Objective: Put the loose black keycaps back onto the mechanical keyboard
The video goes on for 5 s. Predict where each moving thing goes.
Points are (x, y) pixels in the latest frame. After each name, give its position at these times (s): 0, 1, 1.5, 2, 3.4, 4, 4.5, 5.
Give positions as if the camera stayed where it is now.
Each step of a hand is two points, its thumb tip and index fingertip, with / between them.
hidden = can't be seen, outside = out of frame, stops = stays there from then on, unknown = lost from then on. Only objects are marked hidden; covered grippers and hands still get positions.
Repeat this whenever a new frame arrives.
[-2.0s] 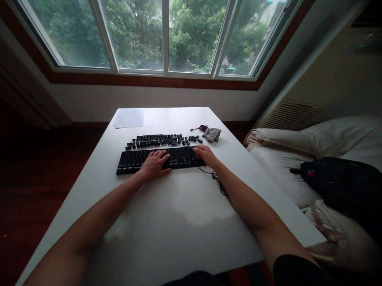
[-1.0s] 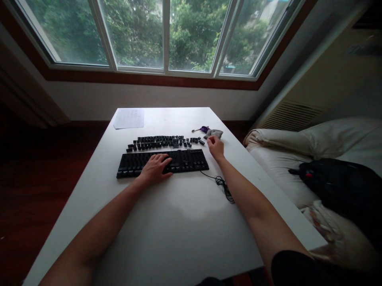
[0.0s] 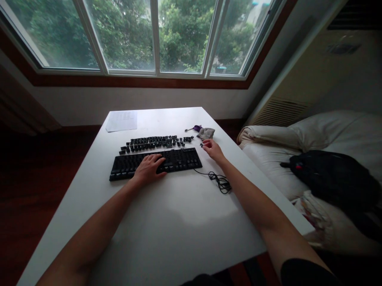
long black keycap: (202, 145) (197, 154) (197, 154) (197, 153) (198, 151) (190, 152) (197, 153) (197, 157)
right hand: (203, 147)/(203, 143) (197, 157)/(196, 154) (197, 156)/(197, 154) (198, 155)/(197, 154) (197, 145)/(204, 149) (188, 148)/(194, 151) (196, 151)/(201, 154) (197, 156)/(201, 158)

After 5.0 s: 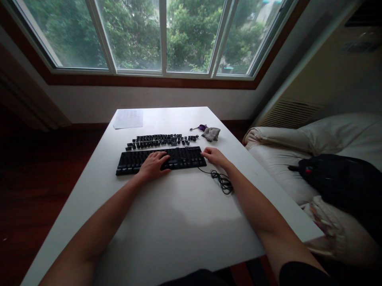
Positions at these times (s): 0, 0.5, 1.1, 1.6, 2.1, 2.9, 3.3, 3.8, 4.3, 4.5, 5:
long black keycap: (202, 155) (202, 156) (202, 155) (203, 156) (211, 153) (204, 160) stops
right hand: (202, 154)/(206, 157) (202, 157)/(205, 158) (205, 157)/(201, 155) (205, 159)/(203, 157) (209, 153)/(210, 153) (203, 159)/(211, 161) (200, 159)/(209, 163) (202, 163)/(210, 164) (194, 145)/(196, 144) (190, 144)/(191, 141) (190, 144)/(190, 142)

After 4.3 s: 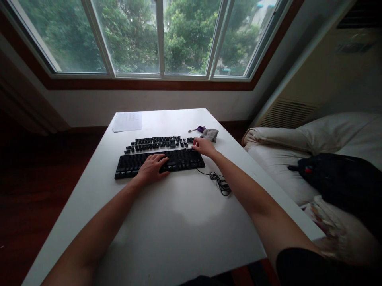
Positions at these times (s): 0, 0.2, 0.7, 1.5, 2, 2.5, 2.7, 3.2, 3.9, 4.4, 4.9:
small black keycap: hidden hidden (188, 141) (198, 156) (198, 156) (197, 157) hidden hidden hidden hidden hidden
small black keycap: hidden hidden hidden hidden hidden hidden hidden hidden (185, 143) (196, 155) (194, 157)
right hand: (193, 147)/(194, 146) (189, 146)/(190, 143) (189, 146)/(189, 144) (199, 158)/(198, 157) (199, 157)/(199, 157) (194, 145)/(200, 149) (191, 149)/(197, 152) (186, 147)/(186, 145) (185, 145)/(185, 143) (198, 157)/(196, 156) (197, 160)/(196, 159)

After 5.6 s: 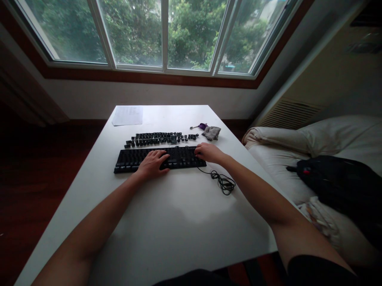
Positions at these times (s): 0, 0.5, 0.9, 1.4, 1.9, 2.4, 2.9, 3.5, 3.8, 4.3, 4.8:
small black keycap: hidden hidden hidden (179, 141) (179, 141) (180, 140) (192, 140) (192, 151) (191, 153) (190, 152) hidden
right hand: (197, 156)/(196, 156) (196, 154)/(197, 155) (189, 145)/(196, 150) (186, 143)/(190, 146) (181, 142)/(178, 140) (181, 142)/(179, 141) (193, 141)/(192, 140) (194, 153)/(193, 152) (192, 154)/(192, 153) (191, 152)/(193, 151) (182, 147)/(189, 150)

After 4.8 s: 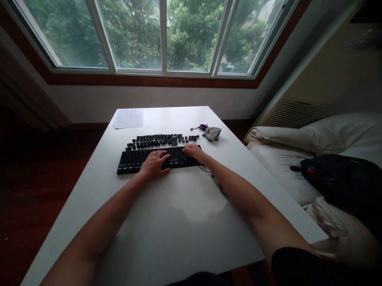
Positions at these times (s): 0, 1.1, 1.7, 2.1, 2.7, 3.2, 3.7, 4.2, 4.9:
small black keycap: (175, 143) (173, 143) (177, 144) (183, 153) (176, 155) (170, 157) (169, 157) (170, 157) (173, 158)
left hand: (170, 168)/(171, 156) (167, 170)/(170, 157) (167, 170)/(170, 157) (168, 170)/(170, 157) (168, 170)/(170, 157) (163, 166)/(162, 153) (163, 166)/(162, 154) (164, 167)/(164, 155) (168, 166)/(167, 155)
right hand: (183, 149)/(190, 151) (173, 143)/(172, 141) (180, 146)/(179, 145) (186, 155)/(184, 154) (179, 157)/(177, 156) (171, 159)/(170, 158) (172, 159)/(170, 158) (173, 158)/(171, 158) (176, 159)/(174, 157)

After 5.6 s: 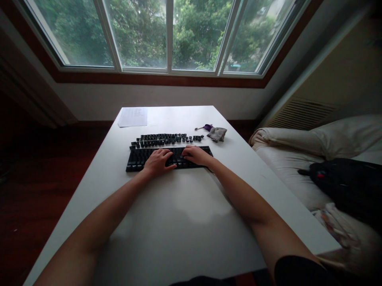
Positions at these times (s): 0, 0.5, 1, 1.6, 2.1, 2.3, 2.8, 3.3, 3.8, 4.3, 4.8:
small black keycap: hidden hidden hidden hidden (175, 141) (174, 141) (172, 141) (174, 148) (174, 154) (175, 155) hidden
left hand: (176, 166)/(175, 154) (175, 167)/(174, 154) (174, 167)/(174, 154) (175, 167)/(175, 154) (171, 168)/(171, 154) (171, 169)/(171, 154) (170, 169)/(170, 154) (170, 168)/(169, 153) (170, 168)/(169, 153) (171, 168)/(170, 153) (178, 168)/(183, 156)
right hand: (185, 158)/(183, 157) (184, 156)/(182, 155) (183, 158)/(181, 156) (181, 146)/(188, 152) (170, 148)/(177, 153) (172, 142)/(176, 144) (173, 144)/(172, 141) (174, 150)/(173, 148) (177, 157)/(174, 156) (176, 158)/(175, 157) (189, 157)/(186, 157)

